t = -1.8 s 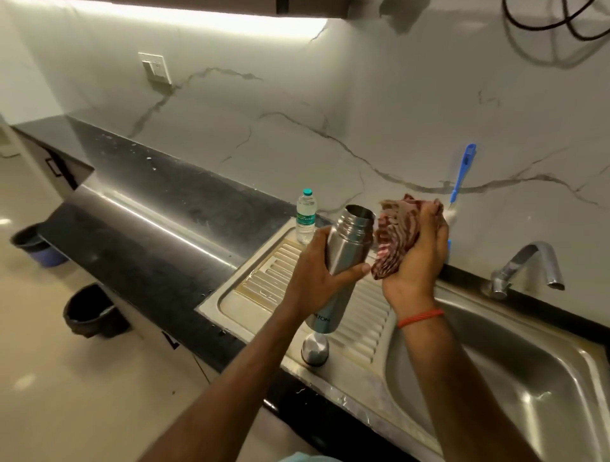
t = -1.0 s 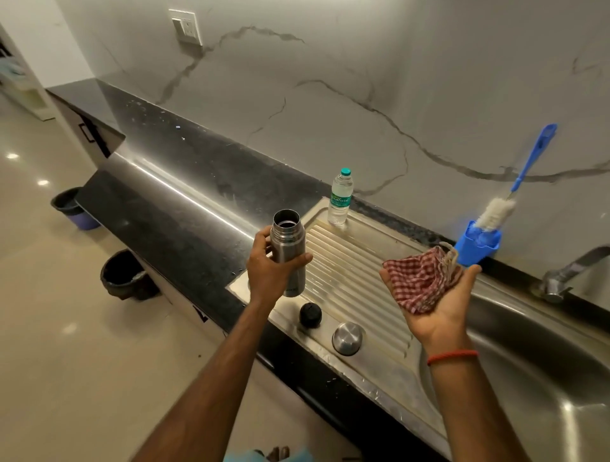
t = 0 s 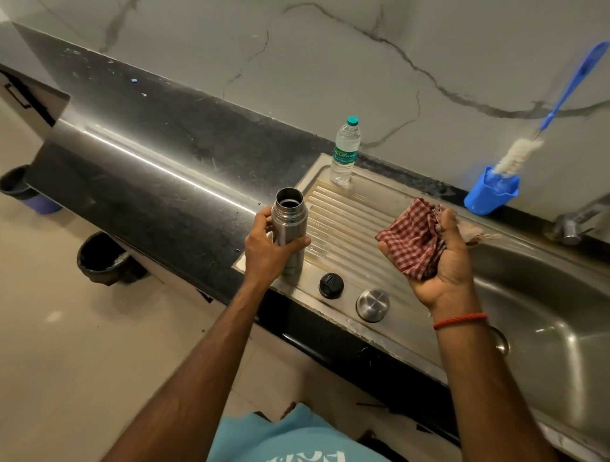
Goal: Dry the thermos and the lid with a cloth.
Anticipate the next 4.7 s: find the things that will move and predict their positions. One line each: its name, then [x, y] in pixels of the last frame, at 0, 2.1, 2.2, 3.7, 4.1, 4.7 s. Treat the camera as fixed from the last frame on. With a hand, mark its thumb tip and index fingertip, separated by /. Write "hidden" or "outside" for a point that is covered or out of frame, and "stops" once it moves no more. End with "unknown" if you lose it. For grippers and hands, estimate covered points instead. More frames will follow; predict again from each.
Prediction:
red checkered cloth: [416, 239] [462, 236] [488, 221] [527, 230] [545, 233] [545, 219]
black thermos stopper: [331, 286] hidden hidden hidden [517, 230] [487, 220]
right hand: [437, 215]/[415, 216] [467, 221]/[467, 222] [489, 210]/[484, 220] [578, 215]/[522, 196] [572, 196]/[525, 207] [586, 187]/[543, 206]

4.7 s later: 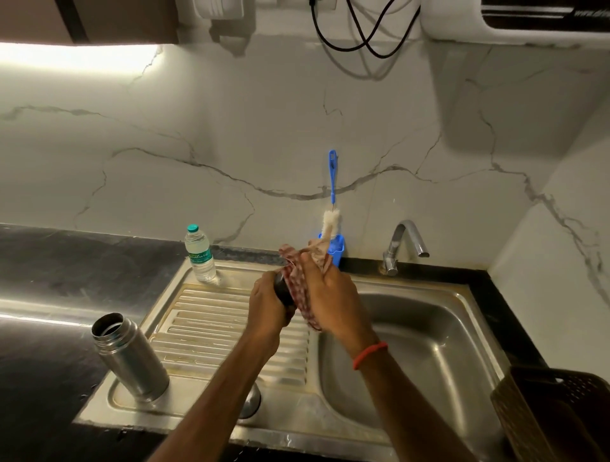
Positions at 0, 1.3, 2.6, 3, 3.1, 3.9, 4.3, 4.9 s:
red checkered cloth: [300, 281] [342, 302] [345, 304] [304, 339] [305, 337] [326, 297] [289, 307] [288, 298]
black thermos stopper: [284, 289] [283, 292] [262, 313] [253, 312] [254, 311] [289, 299] hidden hidden
left hand: [278, 280]/[291, 288] [278, 279]/[294, 283] [258, 304]/[284, 309] [252, 301]/[274, 312] [251, 301]/[273, 313] [274, 276]/[296, 293] [301, 301]/[301, 299] [302, 294]/[292, 293]
right hand: [303, 255]/[305, 270] [407, 259]/[372, 253] [363, 282]/[370, 264] [304, 385]/[291, 308] [303, 363]/[298, 298] [332, 287]/[325, 263] [274, 324]/[295, 286] [271, 317]/[289, 283]

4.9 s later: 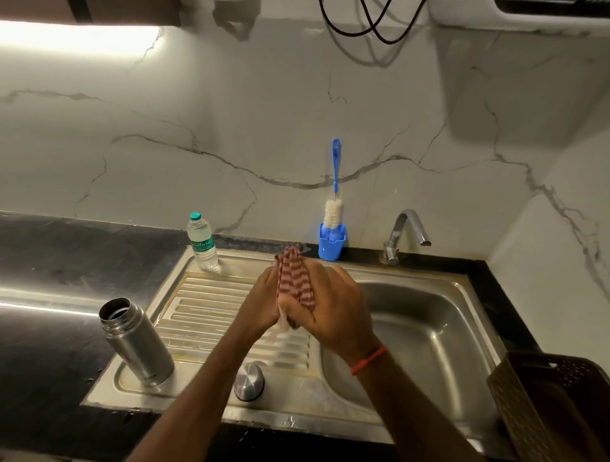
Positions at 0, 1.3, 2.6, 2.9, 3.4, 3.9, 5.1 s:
red checkered cloth: [295, 283] [308, 281] [282, 294] [300, 299] [312, 292] [318, 287] [296, 305]
black thermos stopper: hidden [292, 301] hidden [275, 297] [257, 288] [247, 297] [207, 368]
left hand: [308, 280]/[297, 279] [287, 256]/[293, 270] [287, 276]/[289, 284] [264, 274]/[276, 286] [250, 280]/[261, 280] [251, 308]/[235, 292] [212, 380]/[204, 352]
right hand: [279, 300]/[296, 269] [312, 247]/[296, 264] [289, 270]/[282, 277] [294, 265]/[281, 281] [323, 259]/[295, 274] [338, 261]/[300, 265] [288, 302]/[289, 288]

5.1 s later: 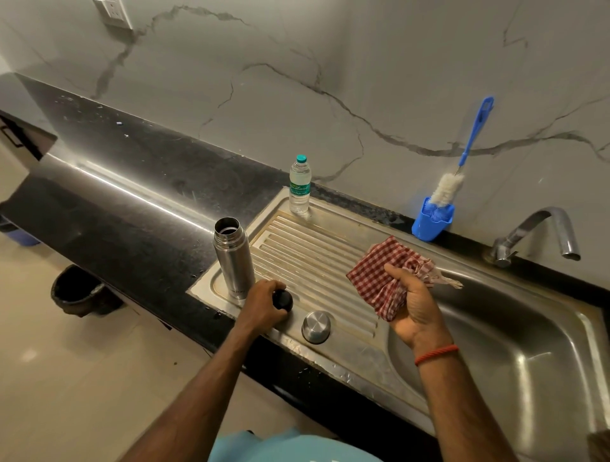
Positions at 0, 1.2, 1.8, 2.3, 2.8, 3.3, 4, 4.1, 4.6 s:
red checkered cloth: [389, 275] [413, 286] [419, 286] [408, 286] [426, 278] [408, 254] [424, 266] [419, 256] [436, 259]
steel cup lid: [316, 327] [328, 319] [363, 290] [392, 282] [424, 273] [420, 260] [415, 244] [413, 235] [415, 240]
left hand: [286, 313]/[284, 287] [328, 332]/[326, 301] [356, 257]/[358, 268] [337, 234]/[387, 235] [355, 234]/[409, 217] [348, 198]/[398, 197] [364, 213]/[400, 205] [362, 212]/[398, 206] [398, 206]/[420, 217]
right hand: [383, 269]/[385, 256] [407, 279]/[408, 267] [412, 274]/[413, 263] [399, 316]/[392, 275] [444, 242]/[415, 251] [398, 275]/[404, 242] [453, 234]/[417, 243] [438, 240]/[428, 238] [443, 243]/[429, 235]

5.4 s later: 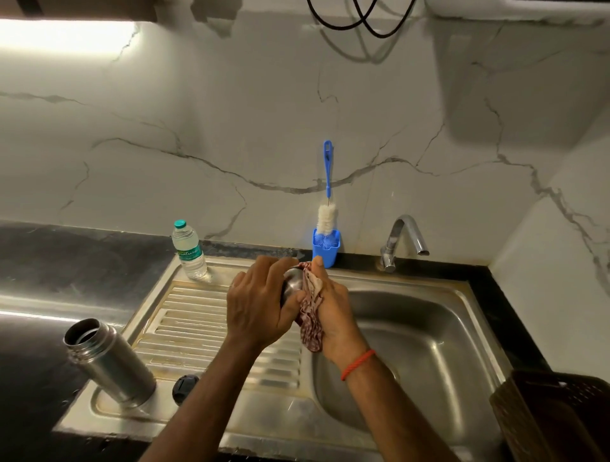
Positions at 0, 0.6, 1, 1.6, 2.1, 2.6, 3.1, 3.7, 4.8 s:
red checkered cloth: [311, 307] [290, 293] [308, 300] [315, 301] [306, 310] [331, 306] [291, 303] [330, 306] [338, 316]
steel cup lid: [292, 284] [290, 264] [290, 271] [289, 282] [288, 292] [283, 278] [277, 293] [271, 311] [235, 405]
left hand: [299, 284]/[289, 266] [285, 259]/[306, 277] [293, 267]/[294, 278] [304, 269]/[303, 277] [292, 272]/[296, 310] [269, 269]/[295, 269] [281, 275]/[301, 291] [260, 297]/[259, 300] [275, 383]/[264, 358]
right hand: [314, 260]/[290, 276] [281, 279]/[300, 290] [314, 250]/[298, 279] [322, 252]/[306, 277] [294, 327]/[304, 285] [351, 280]/[323, 278] [287, 303]/[289, 279] [346, 277]/[321, 280] [371, 290]/[329, 288]

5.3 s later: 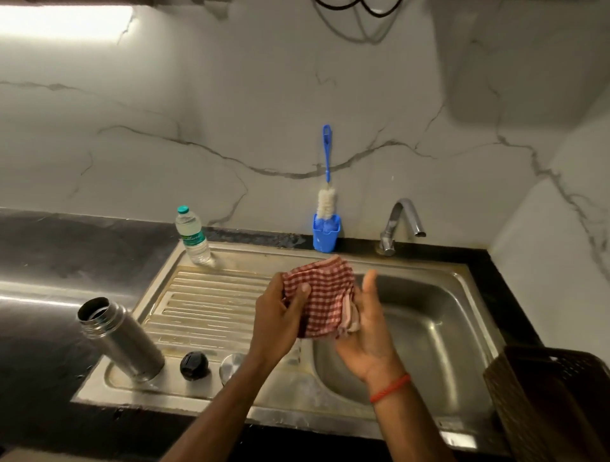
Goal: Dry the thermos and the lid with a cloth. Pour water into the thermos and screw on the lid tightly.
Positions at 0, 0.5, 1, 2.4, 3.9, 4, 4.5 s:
red checkered cloth: [321, 297] [343, 316] [437, 328] [597, 442] hidden hidden hidden
left hand: [305, 285]/[304, 278] [318, 278]/[333, 288] [428, 331]/[416, 306] [565, 366]/[547, 351] [243, 239]/[226, 214] [227, 224]/[209, 200] [190, 216]/[183, 190]
right hand: [364, 274]/[322, 274] [360, 300]/[358, 300] [453, 319]/[462, 306] [604, 384]/[609, 373] [235, 265]/[242, 233] [222, 256]/[229, 225] [187, 235]/[197, 207]

